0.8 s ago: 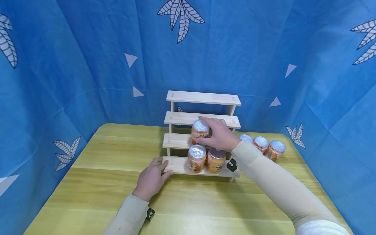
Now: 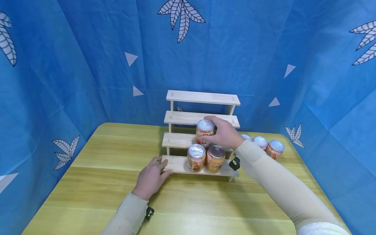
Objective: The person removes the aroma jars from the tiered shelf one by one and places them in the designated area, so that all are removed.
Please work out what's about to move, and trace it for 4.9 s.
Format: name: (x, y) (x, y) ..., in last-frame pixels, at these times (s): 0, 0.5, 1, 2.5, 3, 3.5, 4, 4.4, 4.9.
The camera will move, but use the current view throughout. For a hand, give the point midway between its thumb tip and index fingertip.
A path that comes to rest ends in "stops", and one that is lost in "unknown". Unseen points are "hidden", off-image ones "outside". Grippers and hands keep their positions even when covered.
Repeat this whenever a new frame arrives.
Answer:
orange aroma jar with silver lid: (205, 132) (215, 131) (223, 131) (253, 136) (254, 143) (252, 151) (251, 155) stops
right hand: (202, 128) (212, 127) (219, 127) (249, 130) (251, 138) (247, 145) (246, 151) stops

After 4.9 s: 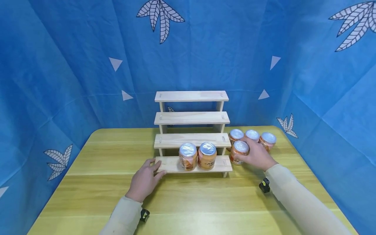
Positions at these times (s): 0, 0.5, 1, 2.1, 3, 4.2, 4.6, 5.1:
orange aroma jar with silver lid: (207, 156) (207, 156) (207, 156) (207, 156) (224, 153) (246, 145) (253, 143) (262, 144)
right hand: (237, 148) (237, 138) (221, 145) (206, 152) (222, 149) (245, 140) (253, 138) (261, 138)

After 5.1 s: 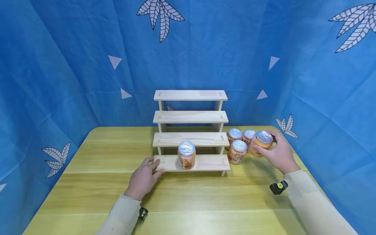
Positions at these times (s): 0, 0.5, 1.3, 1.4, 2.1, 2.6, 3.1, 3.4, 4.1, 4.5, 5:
orange aroma jar with silver lid: (260, 144) (256, 151) (254, 153) (254, 154) (252, 156) stops
orange aroma jar with silver lid: (186, 155) (186, 155) (186, 155) (186, 155) (186, 155) (186, 155) (186, 155) (186, 155) (186, 157) (195, 156) (206, 154)
right hand: (260, 138) (255, 145) (252, 148) (253, 147) (232, 140) (211, 144) (199, 147) (192, 150) (184, 153) (192, 152) (204, 149)

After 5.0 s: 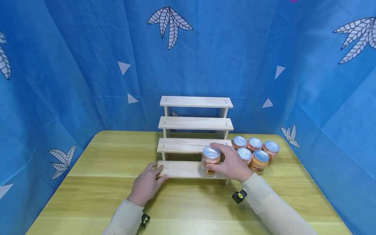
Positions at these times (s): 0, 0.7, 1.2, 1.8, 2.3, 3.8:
orange aroma jar with silver lid: (210, 160) (231, 157) (247, 154) (263, 153) (282, 153) (275, 165)
right hand: (208, 155) (229, 151) (245, 147) (262, 146) (281, 145) (273, 158)

